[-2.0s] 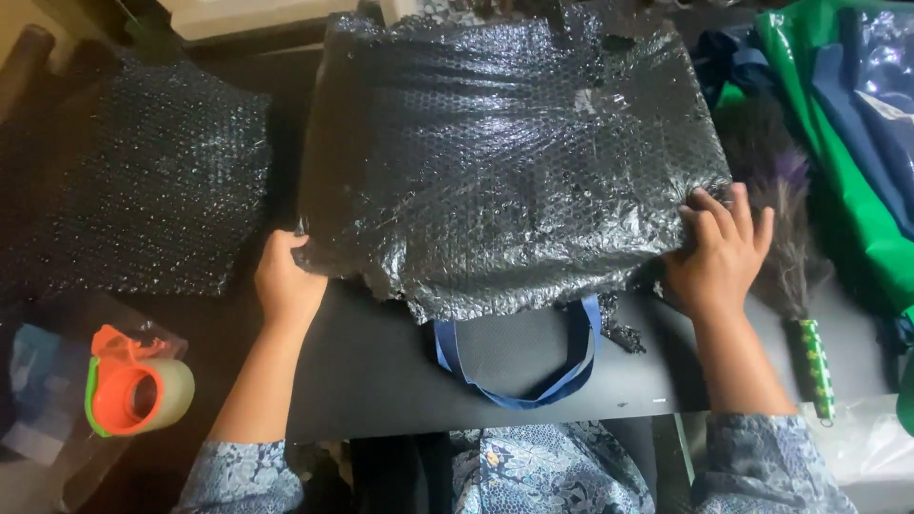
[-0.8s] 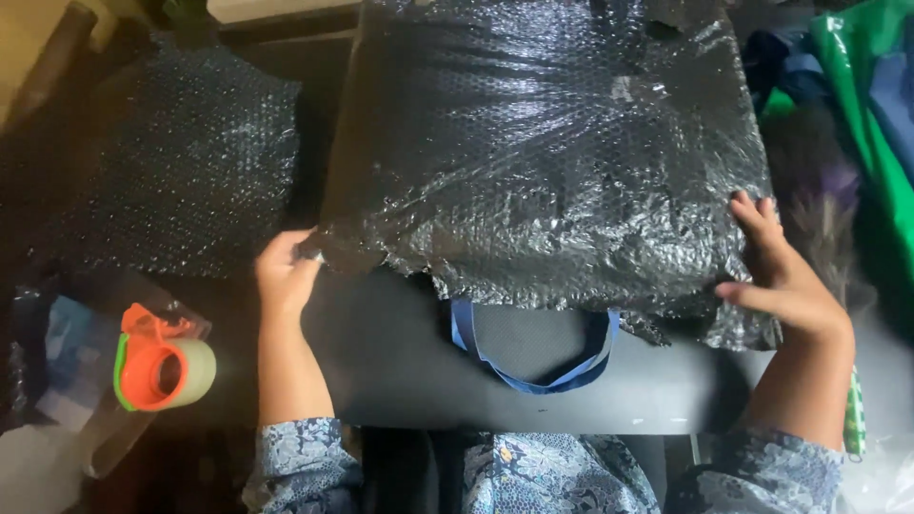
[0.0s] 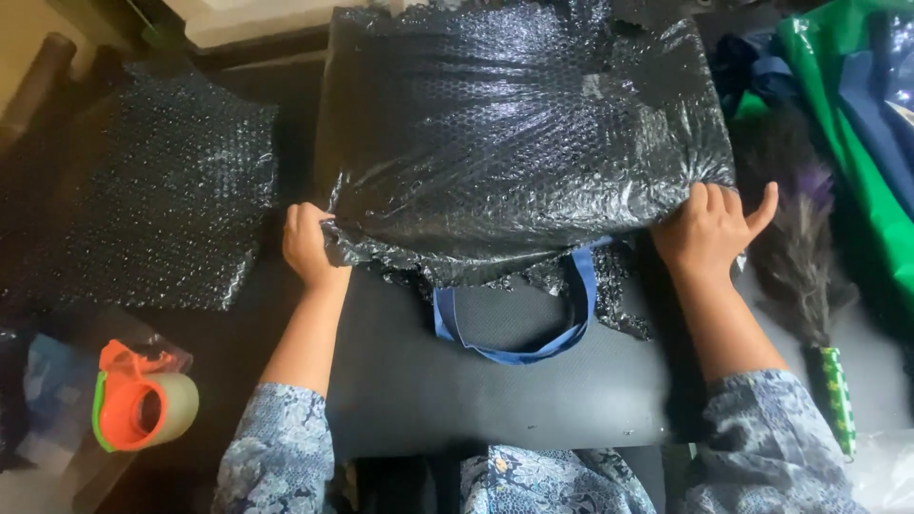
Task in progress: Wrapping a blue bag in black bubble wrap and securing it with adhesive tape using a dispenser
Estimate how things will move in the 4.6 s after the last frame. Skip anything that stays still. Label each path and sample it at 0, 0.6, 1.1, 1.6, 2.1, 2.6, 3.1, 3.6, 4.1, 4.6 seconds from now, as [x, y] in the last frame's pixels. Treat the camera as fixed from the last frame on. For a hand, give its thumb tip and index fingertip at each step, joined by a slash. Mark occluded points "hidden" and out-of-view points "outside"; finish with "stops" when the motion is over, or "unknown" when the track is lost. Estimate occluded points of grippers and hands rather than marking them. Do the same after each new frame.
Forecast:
large black bubble wrap sheet: [521, 140] [513, 143] [527, 152] [521, 146] [517, 155] [519, 162] [525, 170] [536, 167] stops
blue bag with handles: [514, 307] [518, 319] [539, 356] stops
orange tape dispenser with tape roll: [141, 404] [141, 404] [141, 404] [141, 404] [141, 404] [141, 404] [164, 396] [143, 419] [366, 344] [497, 320]
left hand: [338, 222]/[330, 225] [322, 241]/[311, 214] [297, 289]/[321, 253] [308, 253]/[310, 247] [277, 275]/[301, 247] [265, 243]/[277, 233] [210, 384]/[138, 375] [187, 418]/[104, 417] [381, 416]/[330, 314] [522, 370]/[472, 317]
right hand: [691, 205]/[692, 221] [696, 235]/[707, 185] [597, 252]/[611, 235] [599, 254]/[607, 246] [665, 213]/[678, 227] [727, 196]/[731, 212] [678, 134]/[686, 78] [616, 130]/[642, 101] [599, 125]/[634, 86] [591, 215]/[603, 179]

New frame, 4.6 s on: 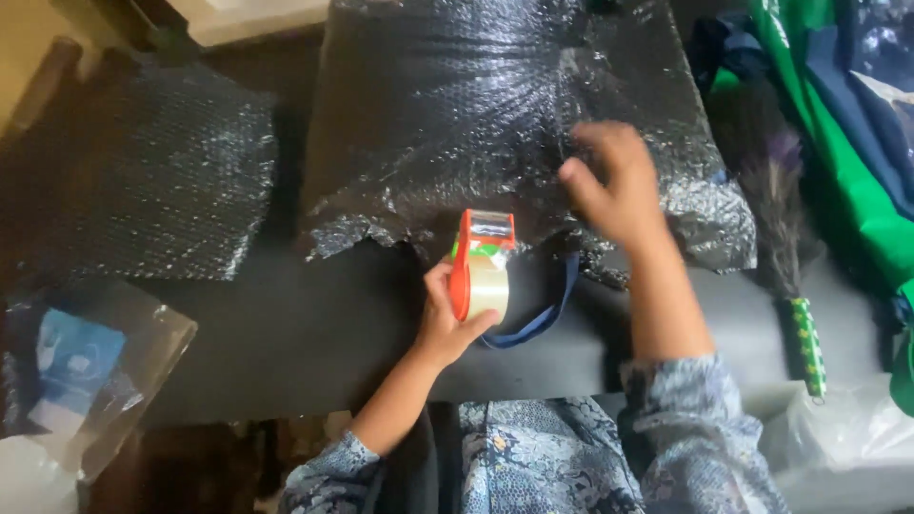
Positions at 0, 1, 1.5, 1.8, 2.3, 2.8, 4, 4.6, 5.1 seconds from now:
orange tape dispenser with tape roll: [481, 274] [472, 273] [480, 272] [485, 276] [495, 287] [505, 284] [491, 295] [500, 306] [500, 320]
left hand: [504, 318]/[457, 269] [489, 324]/[463, 296] [489, 321]/[476, 303] [503, 330]/[483, 309] [515, 338]/[485, 318] [500, 331]/[490, 310] [492, 342]/[475, 327] [492, 355]/[476, 334] [488, 365]/[470, 346]
right hand: [563, 165]/[574, 132] [518, 226]/[525, 229] [513, 229]/[522, 230] [516, 244]/[536, 237] [540, 254]/[556, 255] [582, 229]/[601, 235] [559, 232]/[582, 233] [593, 248]/[618, 251] [564, 247]/[588, 249]

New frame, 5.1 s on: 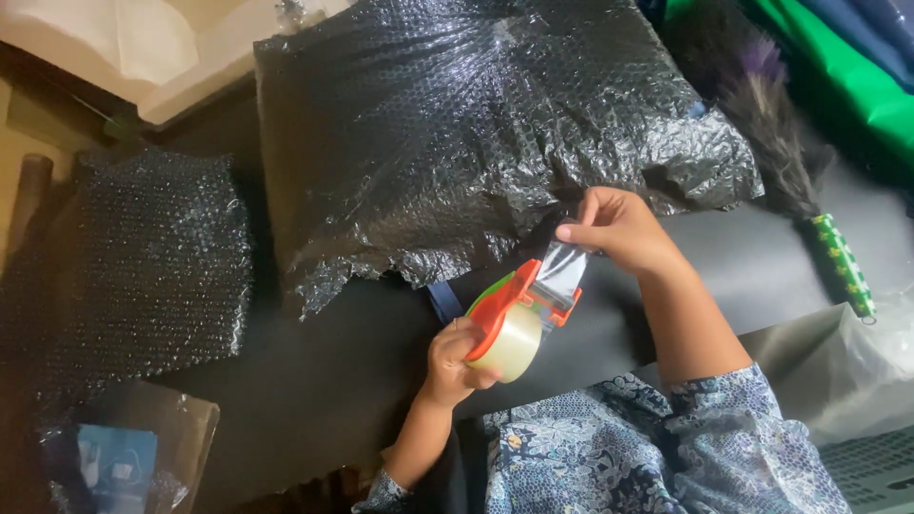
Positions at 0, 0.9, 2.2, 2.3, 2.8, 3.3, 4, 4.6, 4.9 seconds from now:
feather duster with green handle: [785, 157] [785, 157] [785, 157] [785, 157] [777, 157] [852, 38] [710, 107] stops
clear tape piece: [564, 264] [588, 297] [902, 277] [902, 285] hidden hidden [887, 282] stops
left hand: [509, 379]/[488, 360] [522, 386]/[499, 375] [515, 386]/[482, 375] [516, 388]/[483, 375] [518, 390]/[483, 382] [517, 387]/[483, 381] [506, 381]/[485, 375] stops
right hand: [555, 236]/[580, 231] [576, 289]/[598, 290] [900, 282]/outside [898, 282]/[913, 320] [840, 287]/[857, 263] [858, 155]/[895, 115] [596, 301]/[606, 270] [551, 320]/[557, 299] [559, 310]/[561, 310]

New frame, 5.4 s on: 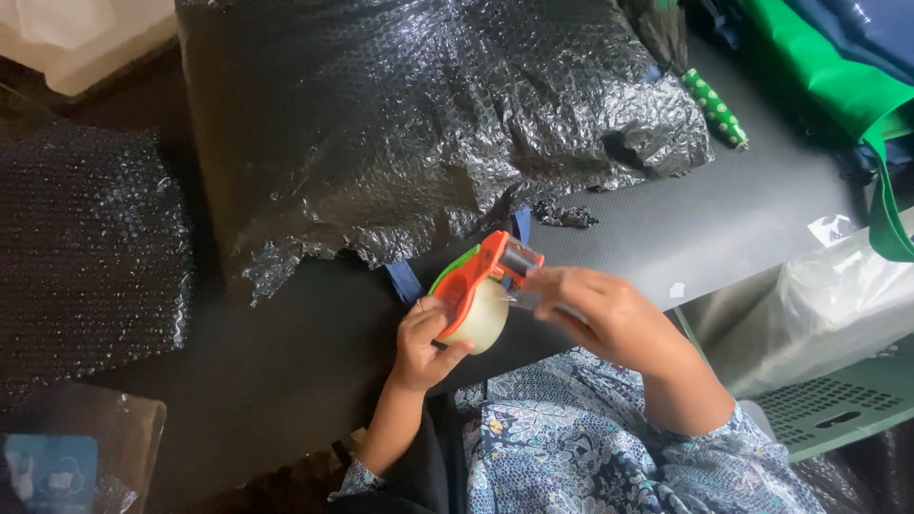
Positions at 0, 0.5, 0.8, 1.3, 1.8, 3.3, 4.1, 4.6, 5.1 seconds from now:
orange tape dispenser with tape roll: [476, 298] [487, 309] [487, 313] [490, 312] [484, 321] [481, 297] [476, 300] [479, 308] [479, 313]
clear tape piece: hidden hidden [572, 326] [558, 266] [546, 290] [792, 258] stops
left hand: [475, 348]/[451, 342] [490, 373]/[463, 346] [484, 364]/[442, 352] [485, 370]/[449, 351] [474, 370]/[443, 355] [481, 354]/[465, 329] [486, 354]/[453, 344] [490, 372]/[450, 351] [477, 370]/[436, 352]
right hand: [536, 308]/[544, 313] [543, 323]/[559, 325] [607, 329]/[630, 330] [547, 246]/[568, 233] [564, 272]/[589, 269] [656, 250]/[701, 226] [527, 275]/[530, 283] [527, 312]/[546, 313] [584, 259]/[605, 261]

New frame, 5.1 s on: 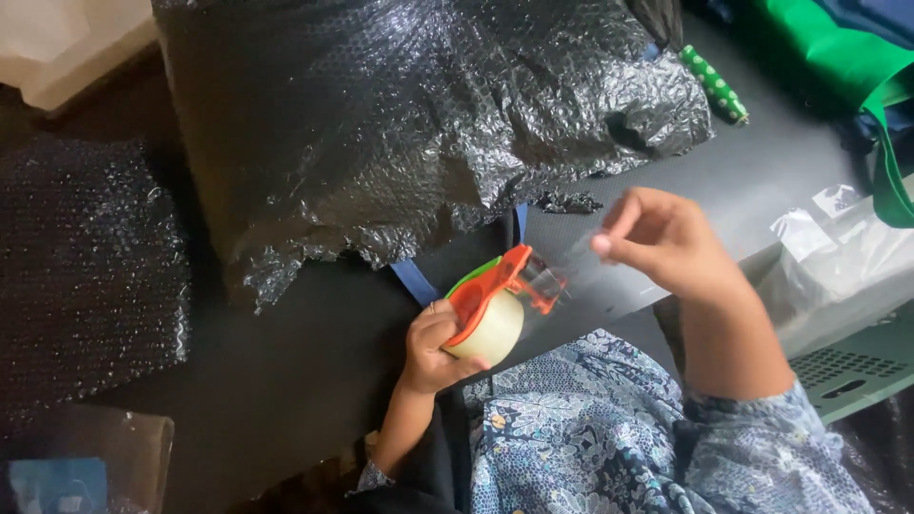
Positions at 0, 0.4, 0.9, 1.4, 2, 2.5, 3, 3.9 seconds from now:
clear tape piece: [574, 261] [550, 260] [548, 257] [749, 257] stops
left hand: [490, 368]/[447, 352] [497, 371]/[457, 351] [482, 369]/[456, 350] [474, 372]/[458, 346] [475, 358]/[460, 325] [489, 356]/[464, 338] [496, 357]/[467, 345] [496, 371]/[448, 358]
right hand: [593, 249]/[615, 250] [546, 232]/[568, 231] [563, 247]/[588, 251] [757, 248]/[773, 275] [742, 256]/[744, 288] [526, 273]/[546, 243] [527, 274]/[535, 281] [624, 300]/[655, 309]

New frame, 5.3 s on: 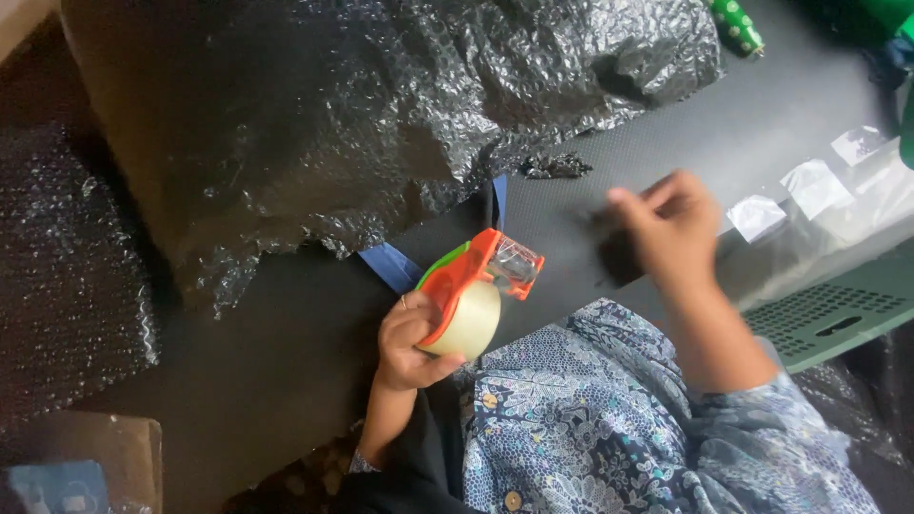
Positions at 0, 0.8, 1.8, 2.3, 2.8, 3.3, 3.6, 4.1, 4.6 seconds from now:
orange tape dispenser with tape roll: [466, 301] [465, 291] [459, 299] [472, 291] [478, 294] [477, 296] [487, 301] [484, 293] [486, 300]
clear tape piece: [607, 214] [717, 262] [695, 248] stops
clear tape piece: hidden hidden hidden hidden hidden hidden [553, 314] [561, 220] [541, 252]
left hand: [472, 364]/[449, 347] [465, 358]/[454, 334] [464, 364]/[447, 330] [478, 350]/[461, 321] [491, 358]/[471, 333] [492, 376]/[459, 341] [497, 375]/[455, 347] [478, 353]/[458, 340] [475, 360]/[455, 346]
right hand: [613, 196]/[648, 208] [720, 265]/[750, 204] [702, 245]/[740, 211] [536, 264]/[548, 231] [540, 267]/[545, 271] [541, 302]/[564, 299] [577, 309]/[591, 305] [564, 202]/[577, 199] [520, 234]/[540, 230]

